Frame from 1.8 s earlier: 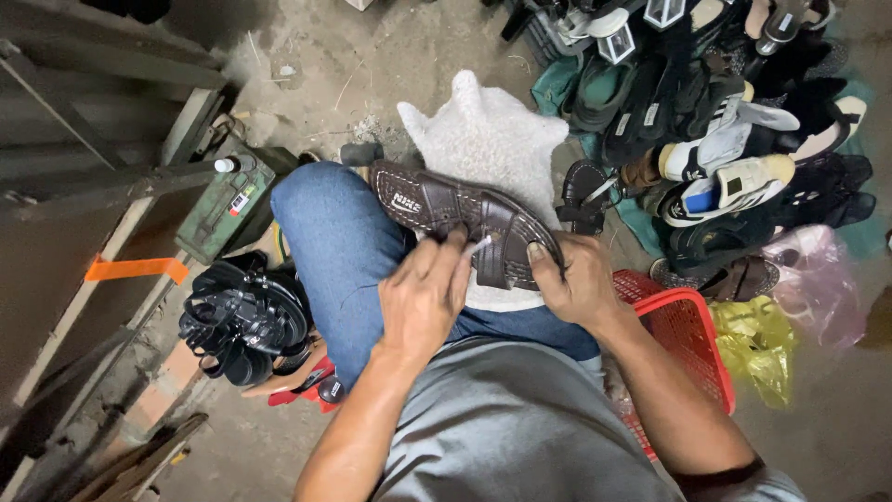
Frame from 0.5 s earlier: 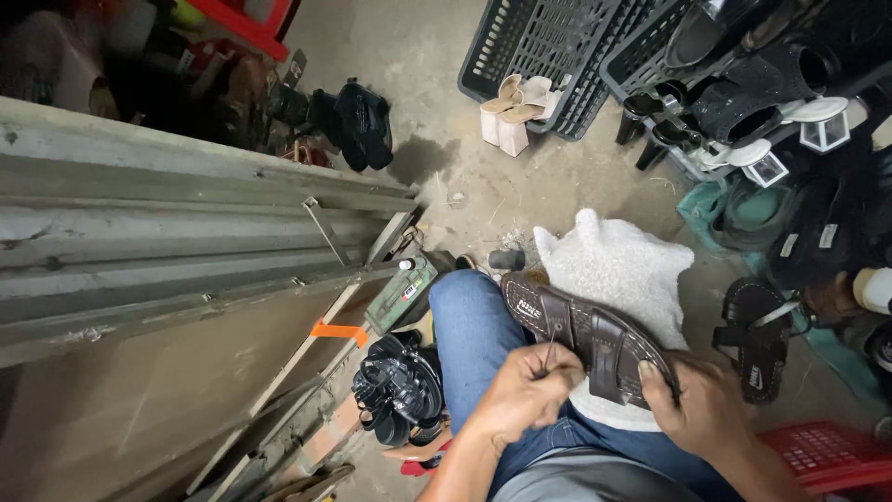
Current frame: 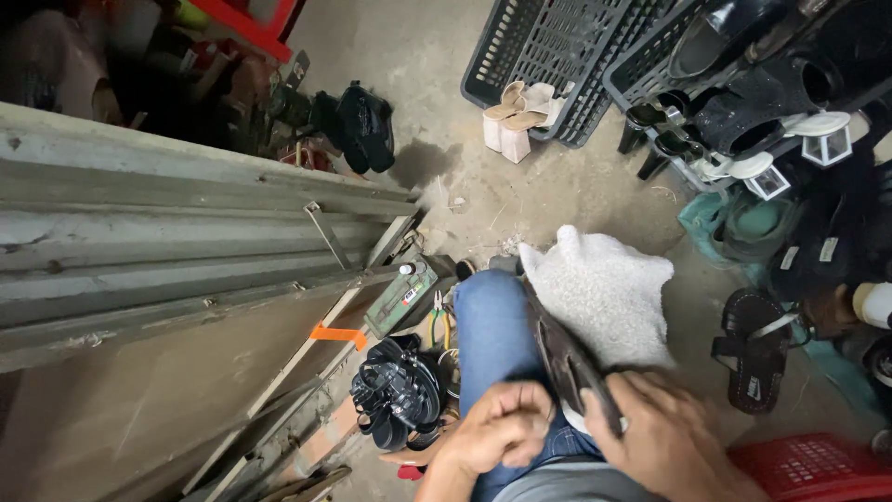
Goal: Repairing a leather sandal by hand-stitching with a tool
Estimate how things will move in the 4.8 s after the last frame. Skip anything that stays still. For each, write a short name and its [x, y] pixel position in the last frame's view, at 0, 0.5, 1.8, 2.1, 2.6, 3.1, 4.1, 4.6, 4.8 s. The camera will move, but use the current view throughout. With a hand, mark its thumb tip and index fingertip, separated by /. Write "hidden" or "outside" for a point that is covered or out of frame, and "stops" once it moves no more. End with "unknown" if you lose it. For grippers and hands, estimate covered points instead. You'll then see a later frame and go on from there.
brown leather sandal: [569, 360] [555, 377] [561, 375] [574, 364] [599, 357] [598, 357] [589, 349] stops
stitching awl: [495, 399] [450, 423] [537, 406] [552, 403] [525, 358] [569, 385] hidden hidden hidden
left hand: [546, 430]/[542, 424] [466, 431]/[444, 439] [540, 409]/[555, 387] [557, 405]/[569, 381] [525, 381]/[526, 359] [561, 413]/[572, 381] [585, 408]/[595, 370] stops
right hand: [591, 397]/[615, 409] [782, 346]/[809, 420] [571, 467]/[609, 432] [601, 442]/[624, 413] [680, 398]/[664, 339] [628, 422]/[669, 333] [624, 398]/[665, 328] [623, 383]/[663, 325] [623, 380]/[663, 326]

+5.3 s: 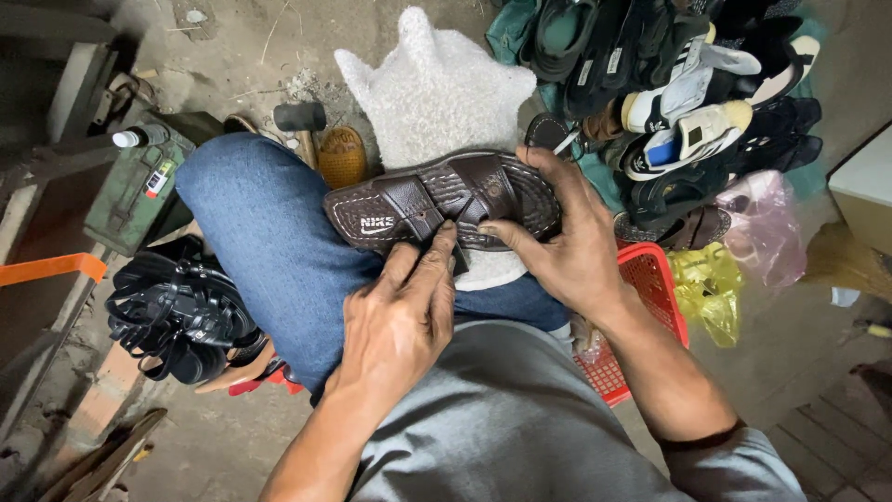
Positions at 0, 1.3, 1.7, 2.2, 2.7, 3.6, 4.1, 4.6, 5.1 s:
brown leather sandal: [443, 202] [428, 215] [426, 199] [427, 195] [422, 196] [373, 252] [376, 250] [379, 246] [368, 254]
left hand: [447, 270]/[451, 225] [388, 265]/[413, 230] [403, 243]/[431, 203] [404, 232]/[431, 212] [406, 236]/[429, 218] [337, 270]/[335, 285] [360, 277]/[366, 260] [371, 270]/[375, 255] [362, 268]/[349, 274]
right hand: [487, 227]/[525, 156] [452, 256]/[460, 213] [455, 252]/[462, 213] [453, 245]/[464, 204] [446, 246]/[458, 205] [429, 238]/[424, 209] [433, 248]/[413, 229] [414, 254]/[404, 240] [412, 273]/[380, 225]

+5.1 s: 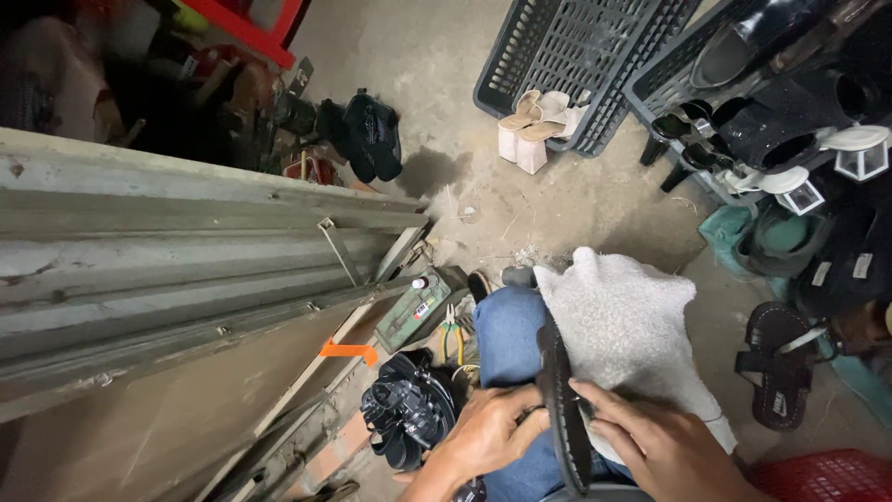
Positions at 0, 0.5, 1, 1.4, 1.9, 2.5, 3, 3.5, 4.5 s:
brown leather sandal: [563, 404] [548, 412] [567, 409] [553, 417] [564, 399] [569, 402] [606, 392] [615, 380] [596, 406]
stitching awl: hidden hidden [499, 419] [492, 425] [493, 430] [517, 419] [557, 457] [564, 423] [440, 452]
left hand: [556, 413]/[544, 415] [492, 404]/[450, 438] [510, 426]/[483, 445] [509, 430]/[491, 442] [492, 434]/[510, 448] [540, 417]/[549, 414] [584, 453]/[574, 466] [579, 413]/[592, 410] [464, 450]/[454, 462]
right hand: [596, 431]/[575, 383] [601, 425]/[589, 402] [649, 486]/[628, 491] [526, 440]/[520, 386] [534, 407]/[548, 416] [568, 468]/[579, 395] [652, 428]/[678, 446] [680, 408]/[714, 451] [691, 432]/[694, 441]

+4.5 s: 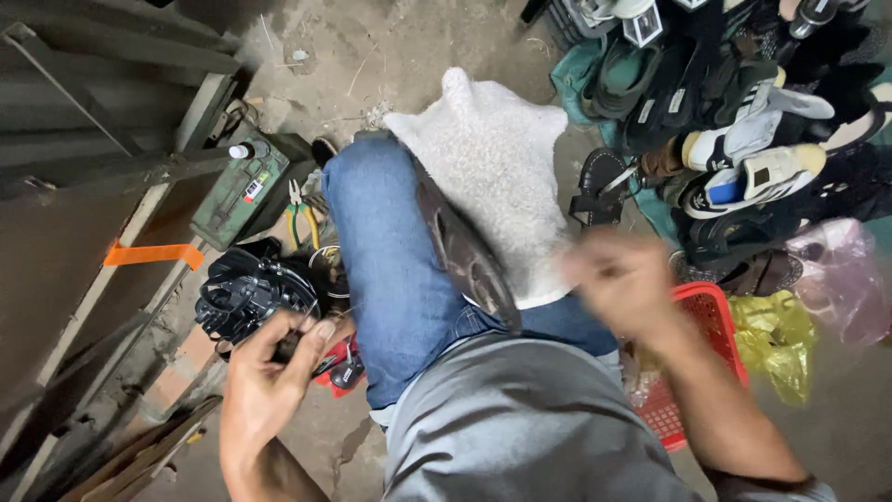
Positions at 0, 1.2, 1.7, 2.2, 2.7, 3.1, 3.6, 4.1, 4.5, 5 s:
brown leather sandal: [468, 254] [460, 253] [493, 225] [495, 232] [503, 232] [474, 249] [482, 237] [489, 227] stops
stitching awl: [295, 339] [409, 304] [474, 277] [457, 292] [489, 271] [449, 301] [452, 273] [471, 260] [481, 257] [484, 254]
left hand: [326, 331]/[316, 346] [438, 287]/[451, 274] [502, 267]/[521, 252] [463, 315]/[471, 280] [460, 325]/[473, 284] [448, 347]/[457, 298] [437, 318]/[455, 269] [451, 290]/[473, 264] [454, 287]/[483, 261] [459, 293]/[480, 249]
right hand: [557, 260]/[558, 268] [496, 361]/[503, 258] [567, 289]/[578, 281] [595, 229]/[594, 211] [568, 289]/[548, 268] [498, 321]/[514, 246] [527, 296]/[530, 233] [545, 278]/[547, 221] [547, 273]/[545, 219] [516, 281]/[526, 271]

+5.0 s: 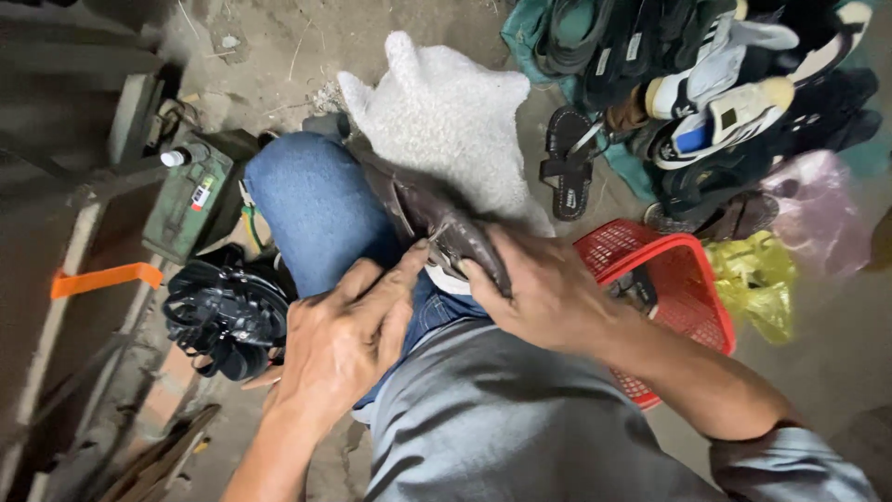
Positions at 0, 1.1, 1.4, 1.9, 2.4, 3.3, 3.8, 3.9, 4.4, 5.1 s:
brown leather sandal: [435, 219] [422, 194] [415, 202] [396, 222] [391, 232] [387, 224] [374, 233] [369, 236] [383, 239] [357, 237]
stitching awl: [425, 248] hidden hidden hidden hidden hidden [326, 277] [322, 283] [307, 313] [323, 305]
thin dark thread: hidden hidden hidden [540, 254] hidden hidden [522, 203] [519, 202] [496, 207] [465, 214]
left hand: [404, 294]/[420, 244] [405, 252]/[407, 220] [412, 253]/[409, 220] [365, 258]/[384, 252] [353, 262]/[352, 274] [367, 240]/[358, 270] [358, 256]/[335, 292] [350, 261]/[328, 301] [335, 312]/[297, 346] [336, 313]/[317, 326]
right hand: [467, 271]/[477, 258] [466, 256]/[458, 204] [457, 266]/[454, 208] [429, 287]/[420, 225] [512, 183]/[502, 179] [421, 234]/[397, 210] [415, 232]/[384, 227] [410, 229]/[378, 210] [461, 274]/[435, 277] [345, 272]/[365, 288]

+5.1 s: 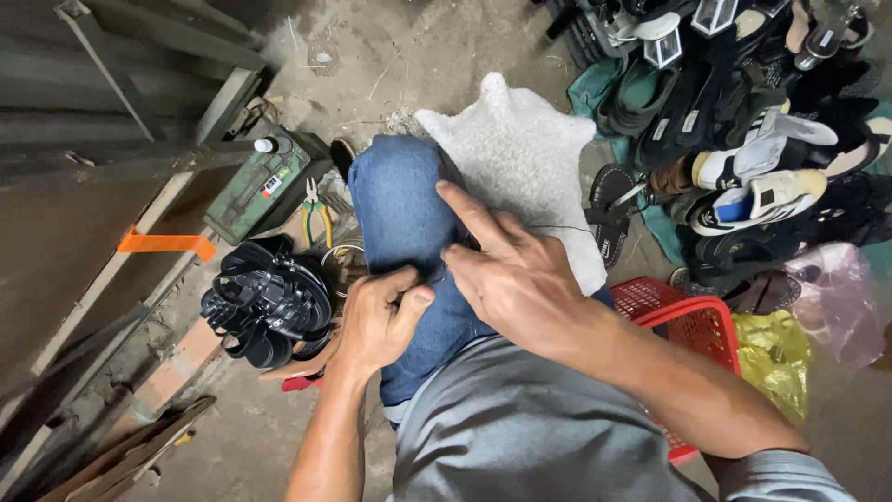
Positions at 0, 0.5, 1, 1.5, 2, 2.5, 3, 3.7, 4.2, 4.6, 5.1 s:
brown leather sandal: [463, 230] [477, 220] [480, 234] [484, 232] [499, 226] [502, 214] [502, 207] [502, 206] [483, 221] [484, 239] [484, 239]
stitching awl: [411, 289] [426, 281] [414, 270] [459, 321] [438, 290] [460, 287] [472, 264] [469, 260] [398, 302] [410, 332] [394, 327]
thin dark thread: [557, 227] [568, 231] [568, 229] [568, 228] [528, 190] [547, 189] [554, 188] [553, 190] [541, 216] [539, 221] [544, 224]
left hand: [429, 295]/[395, 309] [466, 281]/[452, 239] [449, 260]/[451, 257] [484, 299]/[475, 328] [477, 269]/[468, 294] [487, 267]/[497, 253] [492, 247]/[500, 238] [495, 272]/[512, 255] [423, 281]/[428, 260] [445, 319]/[459, 313] [428, 321]/[447, 339]
right hand: [454, 256]/[466, 275] [468, 258]/[457, 245] [480, 296]/[464, 222] [493, 286]/[496, 238] [524, 269]/[503, 272] [536, 273]/[537, 267] [551, 282]/[545, 274] [551, 279]/[551, 276] [488, 352]/[483, 329] [509, 367]/[511, 376] [577, 233]/[563, 232]

